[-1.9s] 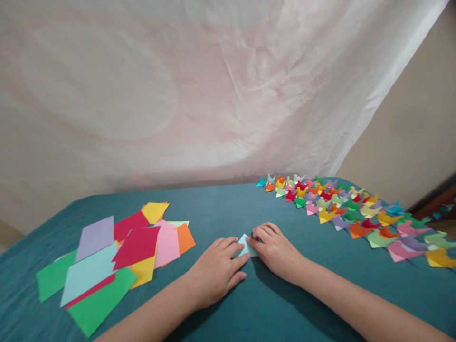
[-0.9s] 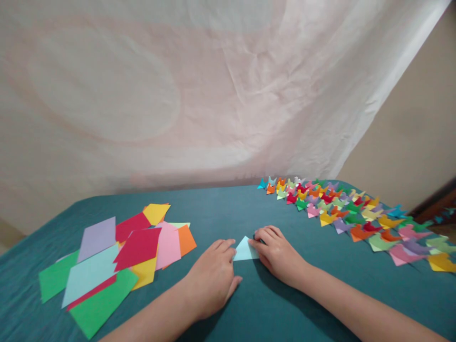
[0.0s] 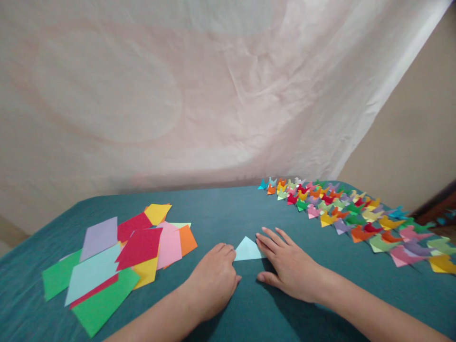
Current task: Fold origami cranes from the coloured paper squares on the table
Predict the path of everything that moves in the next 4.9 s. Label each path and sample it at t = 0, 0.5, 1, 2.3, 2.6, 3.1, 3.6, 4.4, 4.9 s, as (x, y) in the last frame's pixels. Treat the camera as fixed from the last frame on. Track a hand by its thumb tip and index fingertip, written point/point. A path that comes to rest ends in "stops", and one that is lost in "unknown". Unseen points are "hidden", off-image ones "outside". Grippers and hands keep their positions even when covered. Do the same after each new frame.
light blue origami paper: (247, 250) (246, 249) (245, 251) (253, 242) (252, 246) (253, 249) (252, 253) (250, 251) (247, 247)
left hand: (241, 277)/(238, 267) (235, 260)/(230, 256) (234, 254)/(239, 235) (231, 243)/(236, 236) (230, 241)/(235, 236) (240, 258)/(247, 245) (240, 260)/(247, 261) (237, 261)/(244, 263) (236, 260)/(243, 259)
right hand: (259, 278)/(255, 243) (258, 262)/(255, 247) (259, 255)/(258, 250) (264, 234)/(271, 250) (261, 240)/(261, 250) (260, 241)/(260, 250) (261, 239)/(261, 247) (265, 245)/(259, 242) (266, 249)/(250, 250)

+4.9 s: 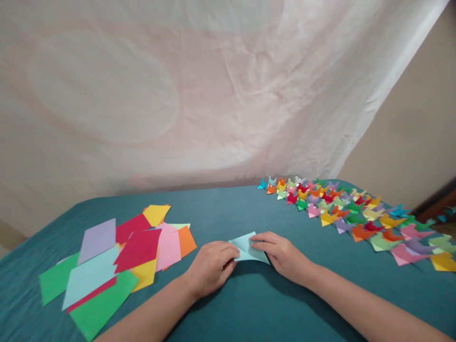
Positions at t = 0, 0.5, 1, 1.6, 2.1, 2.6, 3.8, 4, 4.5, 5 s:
left hand: (236, 261)/(242, 260) (236, 252)/(241, 258) (234, 248)/(236, 253) (265, 303)/(258, 258) (263, 298)/(256, 255) unknown
right hand: (266, 249)/(250, 250) (257, 264)/(252, 255) (257, 244)/(270, 257) (257, 242)/(266, 253) (257, 242)/(253, 237) (258, 243)/(254, 242) (258, 243)/(256, 242) (261, 240)/(258, 243) (264, 240)/(257, 242) (266, 244)/(251, 245)

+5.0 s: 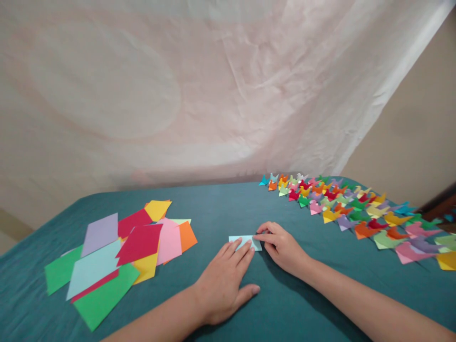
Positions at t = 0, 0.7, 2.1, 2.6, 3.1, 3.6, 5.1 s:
right hand: (267, 240)/(251, 241) (264, 242)/(254, 244) (267, 260)/(251, 253) (269, 256)/(261, 255) (266, 258)/(257, 260) (261, 256)/(252, 252) (260, 263)/(247, 253)

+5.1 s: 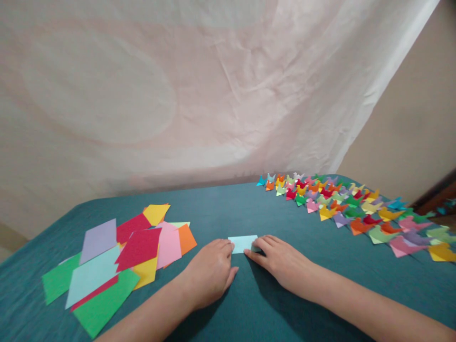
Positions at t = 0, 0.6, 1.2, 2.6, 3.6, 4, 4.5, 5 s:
left hand: (238, 269)/(237, 254) (236, 266)/(236, 255) (234, 260)/(233, 261) (233, 248)/(243, 239) (236, 253)/(245, 242) (241, 260)/(249, 255) (233, 250)/(239, 250) (231, 252)/(239, 250)
right hand: (260, 262)/(246, 253) (267, 254)/(264, 258) (259, 242)/(251, 233) (257, 246)/(250, 243) (259, 249)/(250, 252) (259, 242)/(252, 250) (269, 240)/(254, 242) (264, 244)/(253, 246)

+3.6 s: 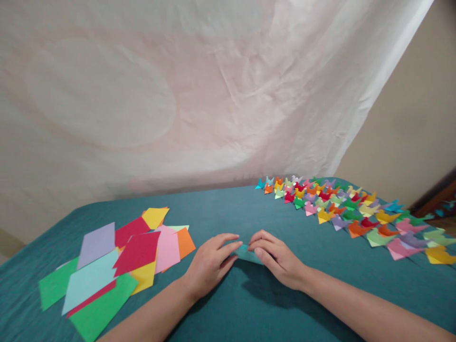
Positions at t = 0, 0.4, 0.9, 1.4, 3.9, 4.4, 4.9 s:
light blue origami paper: (247, 254) (248, 248) (245, 246) (243, 245) hidden hidden (245, 242)
left hand: (235, 256)/(244, 246) (240, 264)/(248, 259) (232, 253)/(238, 254) (230, 256)/(238, 254) unknown
right hand: (258, 252)/(249, 256) (258, 245)/(251, 253) (268, 244)/(253, 245) (263, 247)/(252, 249) unknown

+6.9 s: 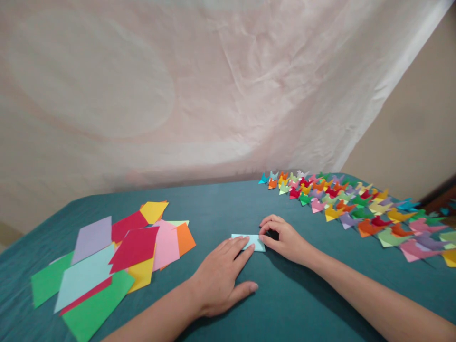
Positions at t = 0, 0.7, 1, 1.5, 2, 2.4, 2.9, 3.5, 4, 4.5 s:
left hand: (258, 290)/(257, 249) (257, 290)/(258, 249) (257, 289)/(257, 249) (256, 289)/(256, 248) (249, 281)/(250, 249) stops
right hand: (263, 237)/(262, 238) (263, 237)/(262, 237) (263, 237)/(260, 235) (262, 247)/(253, 248) (264, 255)/(250, 248) (264, 260)/(248, 250) (263, 258)/(250, 252) (271, 258)/(263, 257) (278, 252)/(269, 263) (264, 253)/(251, 251)

